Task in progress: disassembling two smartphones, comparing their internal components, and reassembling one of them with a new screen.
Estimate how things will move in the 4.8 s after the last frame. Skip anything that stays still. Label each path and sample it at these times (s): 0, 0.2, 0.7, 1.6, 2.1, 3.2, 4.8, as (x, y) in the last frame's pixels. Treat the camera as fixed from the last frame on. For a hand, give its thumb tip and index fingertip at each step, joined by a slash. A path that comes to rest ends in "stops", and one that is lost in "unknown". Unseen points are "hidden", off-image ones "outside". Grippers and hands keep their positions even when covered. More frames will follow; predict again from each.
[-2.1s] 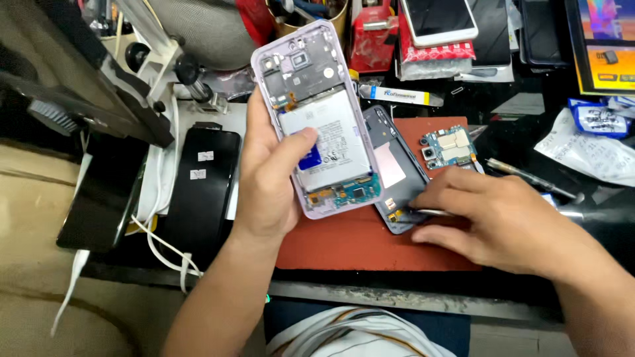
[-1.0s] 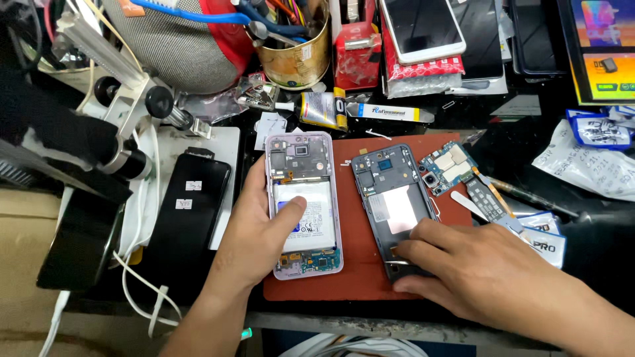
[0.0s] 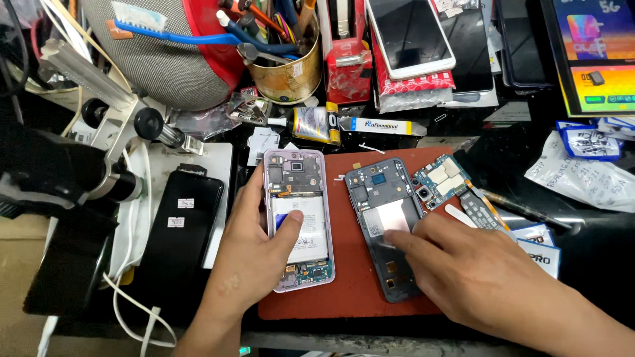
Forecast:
metal tweezers: (398, 223) (399, 210) (532, 188) (430, 163) (433, 163) (445, 160) hidden
left hand: (294, 214)/(270, 159) (295, 212)/(263, 162) (287, 214)/(255, 181) (360, 271)/(359, 235) (358, 269)/(360, 235) (358, 269)/(361, 234) (253, 211)/(264, 195)
right hand: (414, 264)/(395, 241) (430, 248)/(396, 211) (473, 184)/(471, 149) (390, 174)/(387, 167) (391, 174)/(389, 167) (396, 175)/(394, 167) unknown

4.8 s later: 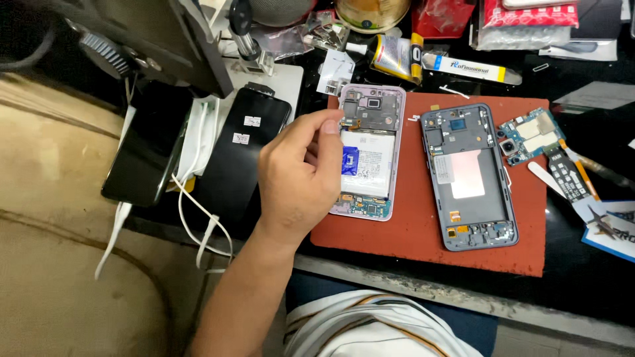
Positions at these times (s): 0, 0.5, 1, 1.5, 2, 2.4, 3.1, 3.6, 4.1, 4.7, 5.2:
opened lilac phone with battery: (367, 152) (367, 152) (367, 152) (367, 137) (395, 114) (382, 126) (389, 140) (384, 142) (407, 159) (396, 149) (409, 160)
metal tweezers: hidden hidden hidden outside outside (507, 168) (491, 169) (484, 174) (488, 177) (482, 175) (488, 174)
left hand: (329, 127)/(341, 114) (388, 147)/(338, 103) (406, 171)/(326, 89) (366, 132)/(362, 108) (403, 129)/(415, 69) (395, 142)/(380, 67) (414, 150)/(394, 77) (412, 152)/(389, 79) (437, 170)/(430, 100) (426, 164)/(406, 94) (442, 170)/(429, 99)

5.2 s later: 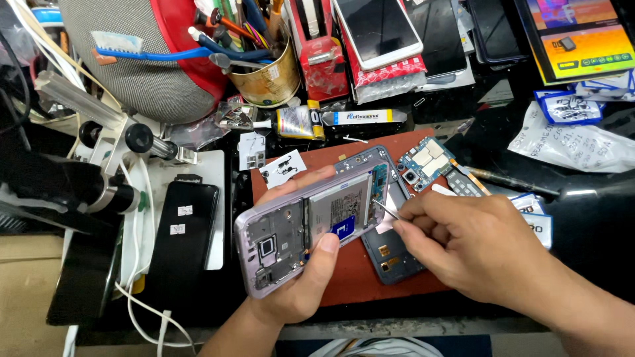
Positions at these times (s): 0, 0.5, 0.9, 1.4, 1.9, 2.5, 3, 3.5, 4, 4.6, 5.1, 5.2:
opened lilac phone with battery: (313, 226) (304, 217) (299, 218) (307, 224) (306, 222) (302, 221) (301, 219) (298, 217) (295, 215) (295, 213) (299, 216) (300, 217)
metal tweezers: (393, 214) (392, 217) (416, 217) (413, 221) (408, 219) (398, 215) (392, 213) (393, 213) (392, 214) (391, 210) stops
left hand: (327, 238)/(298, 182) (319, 235)/(283, 179) (312, 233)/(273, 178) (324, 236)/(289, 184) (323, 236)/(289, 184) (320, 234)/(279, 182) (318, 232)/(278, 179) (312, 231)/(268, 176) (308, 228)/(265, 176) (305, 228)/(259, 172) (310, 231)/(266, 176) (311, 231)/(267, 175)
right hand: (399, 232)/(400, 224) (393, 234)/(397, 222) (405, 225)/(399, 209) (401, 225)/(394, 209) (397, 221)/(393, 209) (392, 221)/(390, 210) (387, 222)/(388, 208) (386, 227)/(395, 212) (383, 228)/(394, 214) (391, 224)/(395, 213) (398, 220)/(397, 210) (398, 222)/(396, 213)

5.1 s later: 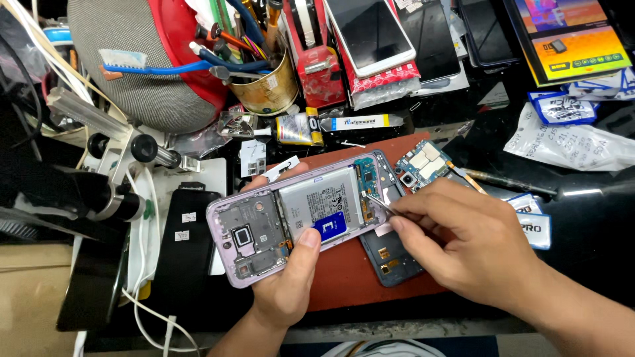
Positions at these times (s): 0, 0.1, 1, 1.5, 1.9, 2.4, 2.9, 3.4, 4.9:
opened lilac phone with battery: (297, 219) (298, 220) (293, 216) (293, 216) (291, 214) (287, 220) (287, 223) (287, 220) (336, 266)
metal tweezers: (391, 210) (391, 211) (385, 212) (386, 211) (387, 211) (405, 214) (402, 220) (398, 219) (417, 166)
left hand: (308, 233)/(265, 181) (309, 233)/(265, 180) (306, 232)/(259, 179) (304, 231)/(259, 178) (300, 230)/(256, 174) (298, 234)/(252, 182) (300, 237)/(254, 185) (298, 235)/(251, 183) (264, 244)/(378, 213)
right hand: (394, 222)/(393, 212) (394, 224)/(392, 215) (385, 226)/(388, 210) (389, 223)/(390, 213) (388, 222)/(391, 212) (406, 221)/(399, 206) (399, 225)/(396, 217) (394, 225)/(394, 215) (390, 192)/(380, 197)

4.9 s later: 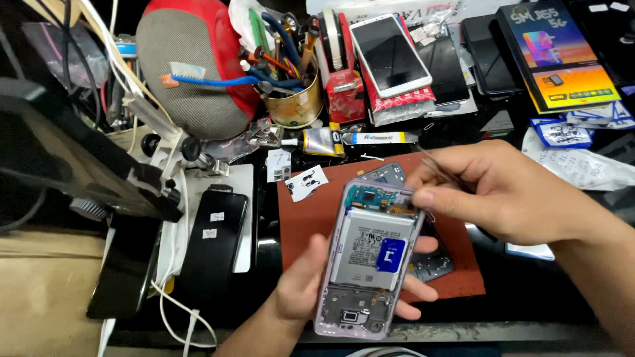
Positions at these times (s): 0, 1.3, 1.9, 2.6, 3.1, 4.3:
opened lilac phone with battery: (367, 260) (360, 251) stops
metal tweezers: (442, 174) (380, 213) (373, 212) (380, 212) (379, 211) (378, 207)
left hand: (307, 235)/(403, 216) (325, 232)/(398, 233) (321, 229)/(395, 237) (319, 229)/(398, 235) (317, 231)/(396, 234) (315, 223)/(386, 214)
right hand: (418, 195)/(406, 200) (389, 230)/(393, 223) (379, 228)/(385, 228) (388, 224)/(391, 219) (392, 225)/(394, 216) (385, 217)/(384, 206)

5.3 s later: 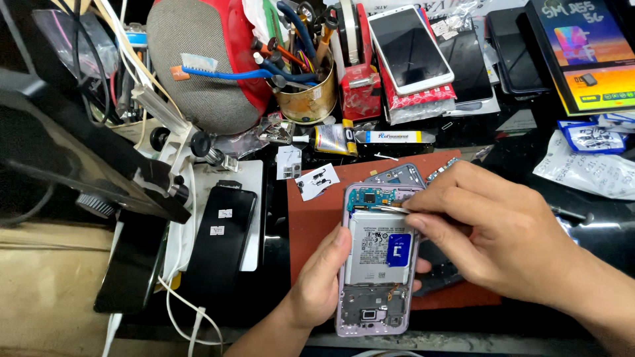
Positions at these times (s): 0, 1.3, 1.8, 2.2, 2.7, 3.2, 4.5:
opened lilac phone with battery: (378, 260) (371, 269) (371, 269) (372, 269) (370, 271) (370, 273) (370, 279)
metal tweezers: (395, 209) (392, 220) (401, 221) stops
left hand: (345, 229)/(404, 222) (368, 227)/(379, 224) (368, 227)/(377, 231) (368, 228)/(379, 231) (367, 228)/(376, 234) (367, 228)/(377, 233) (370, 230)/(382, 236)
right hand: (412, 220)/(405, 210) (409, 231)/(400, 214) (419, 230)/(418, 217) (421, 233)/(417, 217) (419, 230)/(414, 219) (417, 233)/(416, 221) (423, 230)/(414, 215)

